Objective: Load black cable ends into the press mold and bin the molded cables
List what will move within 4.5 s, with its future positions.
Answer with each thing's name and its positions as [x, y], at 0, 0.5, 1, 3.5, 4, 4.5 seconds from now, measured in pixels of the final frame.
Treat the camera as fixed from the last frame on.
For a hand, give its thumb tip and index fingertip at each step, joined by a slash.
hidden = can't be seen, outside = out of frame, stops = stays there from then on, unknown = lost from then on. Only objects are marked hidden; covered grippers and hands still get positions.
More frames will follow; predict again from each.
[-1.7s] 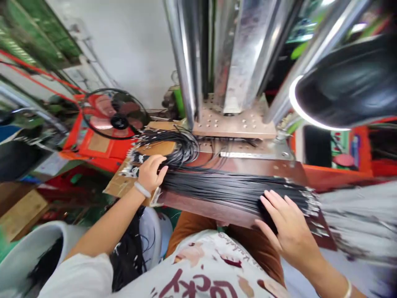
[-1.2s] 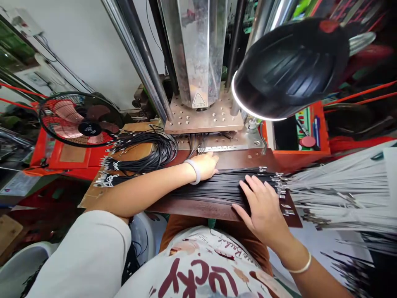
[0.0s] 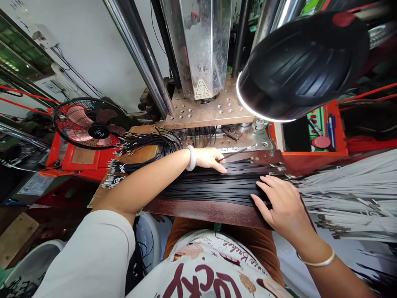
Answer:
slotted metal jig bar: [234, 150] [234, 150] hidden hidden hidden [223, 170]
small bunch of black cables: [226, 159] [232, 159] hidden hidden hidden [224, 182]
left hand: [225, 174]/[217, 171] [231, 164]/[234, 165] [223, 157]/[232, 158] unknown
right hand: [253, 194]/[255, 182] [244, 175]/[240, 161] [221, 151]/[219, 144] unknown

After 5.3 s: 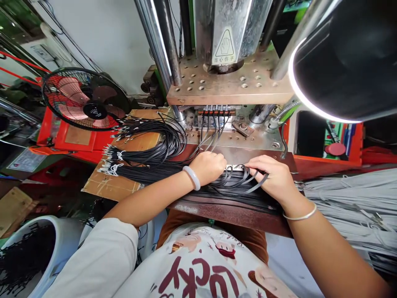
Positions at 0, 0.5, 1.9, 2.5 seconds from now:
small bunch of black cables: [236, 184] [232, 184] [220, 173] [229, 176]
left hand: [226, 164]/[224, 165] [217, 158]/[225, 161] [213, 140]/[214, 133] [208, 150]/[215, 151]
right hand: [249, 167]/[243, 170] [255, 172]/[250, 171] [273, 169]/[275, 174] [255, 161]/[254, 166]

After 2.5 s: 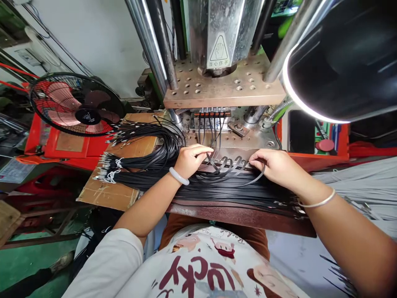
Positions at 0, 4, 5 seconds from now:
slotted metal jig bar: [231, 163] [232, 168] [215, 150]
small bunch of black cables: [210, 132] hidden [158, 135]
small bunch of black cables: [228, 176] [230, 187] [218, 171]
right hand: [252, 161]/[252, 166] [254, 167]/[253, 167] [236, 154]/[234, 153]

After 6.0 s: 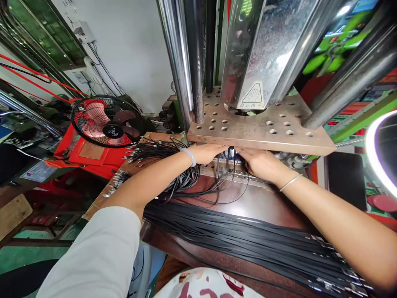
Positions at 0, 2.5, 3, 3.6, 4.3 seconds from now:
right hand: [251, 157]/[239, 148] outside [269, 218]/[264, 202] [272, 223]/[264, 213] [338, 285]/[341, 279]

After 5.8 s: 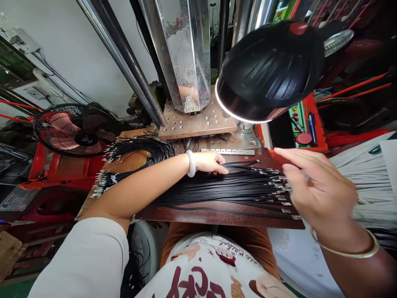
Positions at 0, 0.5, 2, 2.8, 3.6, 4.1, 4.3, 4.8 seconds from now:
slotted metal jig bar: [228, 151] hidden [224, 174] [222, 173] [225, 174] [229, 172] stops
small bunch of black cables: [233, 165] hidden [218, 190] [215, 195] [217, 194] [218, 193] stops
left hand: [230, 173]/[220, 172] [222, 165]/[232, 162] [209, 167]/[218, 167] [215, 169]/[222, 171] [208, 170]/[214, 170] [211, 170]/[214, 171] [211, 170]/[214, 171] [214, 173]/[214, 177]

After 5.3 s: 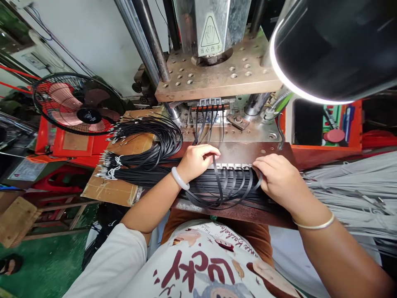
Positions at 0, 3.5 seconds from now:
small bunch of black cables: [208, 127] [222, 126]
left hand: [215, 156]/[220, 158] [237, 112]/[246, 120]

